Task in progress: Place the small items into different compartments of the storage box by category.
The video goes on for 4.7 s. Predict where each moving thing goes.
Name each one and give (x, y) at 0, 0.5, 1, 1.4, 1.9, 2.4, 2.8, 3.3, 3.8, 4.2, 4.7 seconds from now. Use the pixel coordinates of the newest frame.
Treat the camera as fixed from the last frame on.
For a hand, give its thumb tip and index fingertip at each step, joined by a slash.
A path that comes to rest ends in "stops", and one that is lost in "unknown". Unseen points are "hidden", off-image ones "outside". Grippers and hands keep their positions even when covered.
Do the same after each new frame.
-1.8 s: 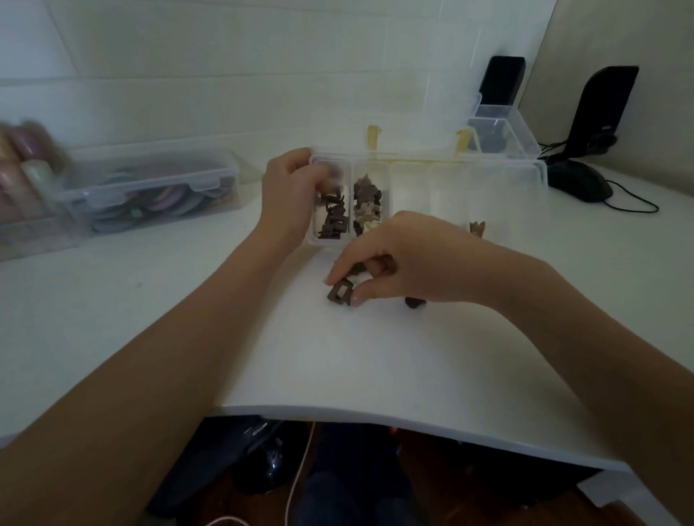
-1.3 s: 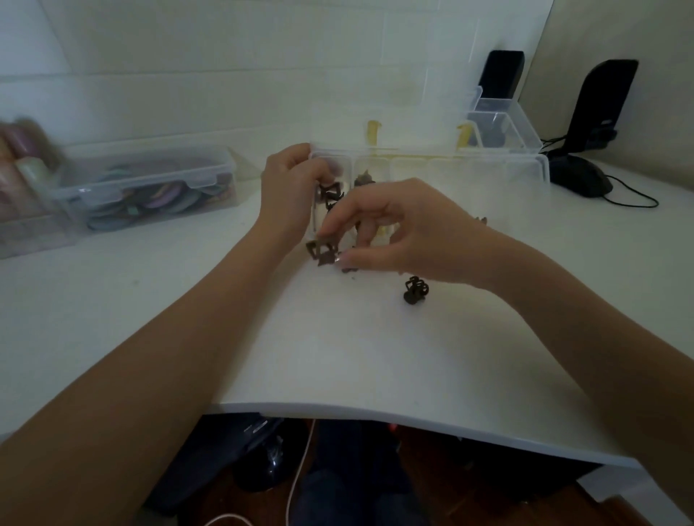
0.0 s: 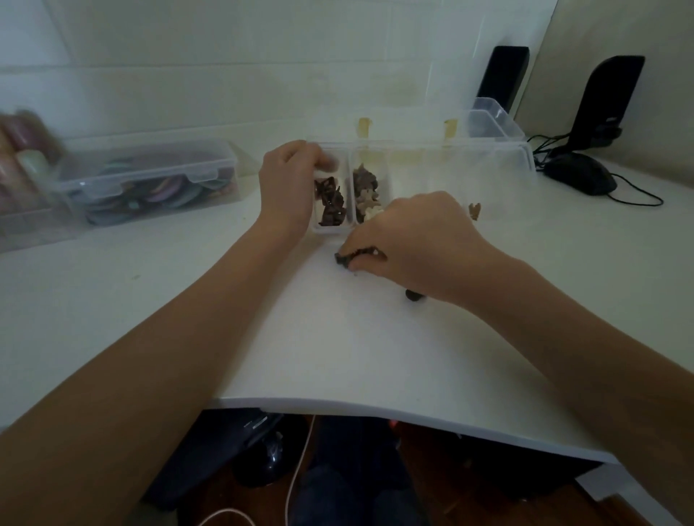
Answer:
clear compartment box with yellow handle: (423, 184) (424, 186) (428, 187) (433, 189) (436, 190) (437, 191) (434, 190) (426, 185) stops
gray flower hair clip: (345, 258) (334, 207) (334, 207) (344, 215) (341, 212) (366, 179) (388, 150) (350, 157) stops
small gray-brown hair clip: (386, 258) (386, 258) (386, 258) (386, 258) (386, 258) (386, 258) (386, 258) (386, 258) (386, 258) (385, 255) (361, 224)
left hand: (321, 158)/(337, 167) (325, 159)/(341, 168) (329, 160)/(342, 165) (332, 163)/(343, 169) (333, 164)/(342, 171) (337, 165)/(329, 175) (337, 162)/(339, 173) (335, 167)/(338, 174) (331, 164)/(348, 144) (325, 169)/(344, 149) (325, 169)/(342, 150)
right hand: (334, 242)/(319, 233) (380, 170)/(379, 177) (355, 201)/(343, 188) (340, 219)/(354, 206) (339, 206)/(325, 189) (333, 204)/(331, 206) (393, 151)/(391, 151) (390, 183)/(377, 155) (389, 240)/(385, 237) (370, 252)/(363, 235) (365, 228)/(367, 221)

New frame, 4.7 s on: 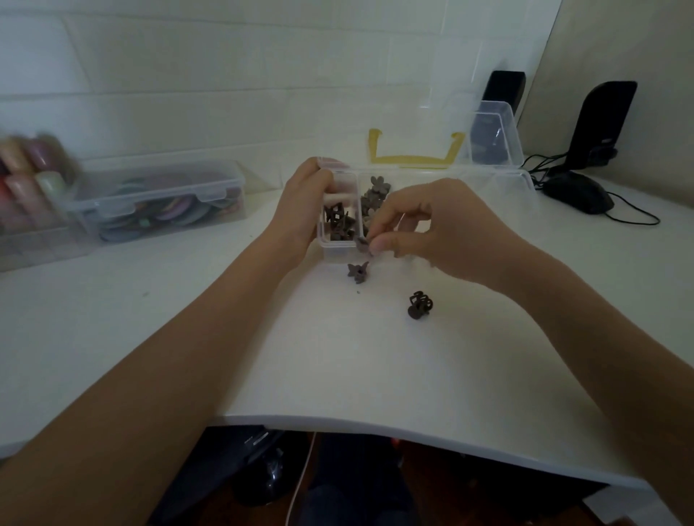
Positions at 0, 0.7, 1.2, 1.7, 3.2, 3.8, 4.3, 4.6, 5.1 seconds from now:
clear compartment box with yellow handle: (427, 204) (412, 207) (400, 209) (402, 211) (387, 205) (385, 205) (386, 206) stops
small gray-brown hair clip: (364, 245) (446, 172) (456, 196) (452, 229) stops
gray star hair clip: (358, 272) (358, 272) (358, 272) (358, 272) (358, 272) (360, 275) (371, 199) (398, 169) (399, 233)
left hand: (329, 190)/(346, 172) (310, 197)/(327, 174) (299, 198)/(319, 179) (309, 201)/(321, 180) (296, 195)/(307, 180) (298, 195)/(311, 181) (295, 203)/(312, 179) (304, 200)/(314, 182) (290, 193)/(303, 177)
right hand: (368, 248)/(370, 241) (445, 163)/(459, 175) (447, 188)/(457, 191) (425, 204)/(432, 213) (464, 209)/(461, 206) (360, 256)/(323, 252) (369, 195)/(363, 172) (399, 166)/(394, 137) (394, 218)/(393, 218)

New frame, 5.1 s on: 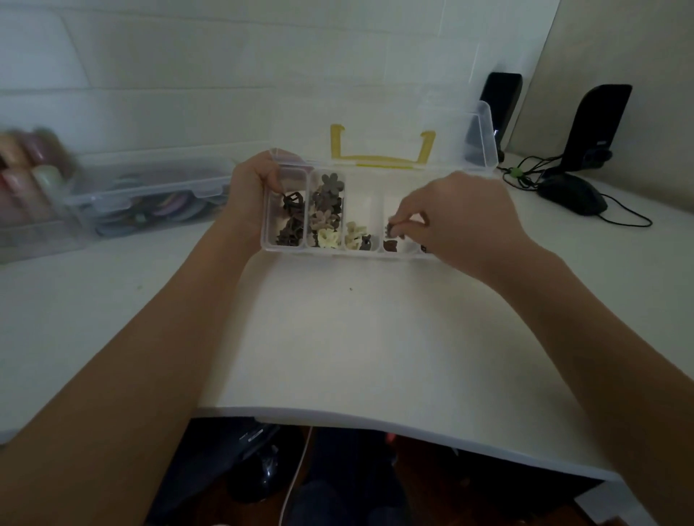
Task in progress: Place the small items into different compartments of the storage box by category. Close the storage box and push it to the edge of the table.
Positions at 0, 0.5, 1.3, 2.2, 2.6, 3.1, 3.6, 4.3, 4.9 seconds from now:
clear compartment box with yellow handle: (378, 209) (377, 204) (387, 215) (386, 230) (397, 257) (395, 260) (387, 238) (319, 169) (313, 167)
left hand: (284, 189)/(298, 174) (289, 187)/(308, 158) (292, 153)/(300, 178) (312, 184)/(316, 190) (347, 295)/(297, 196) (344, 272)/(297, 196) (352, 257)/(344, 209) (275, 184)/(271, 159) (280, 179)/(271, 158)
right hand: (387, 215)/(386, 216) (453, 157)/(444, 131) (508, 148)/(511, 149) (497, 205)/(471, 195) (456, 267)/(495, 228) (461, 263)/(504, 231) (418, 249)/(436, 184) (332, 170)/(348, 147) (365, 155)/(382, 129)

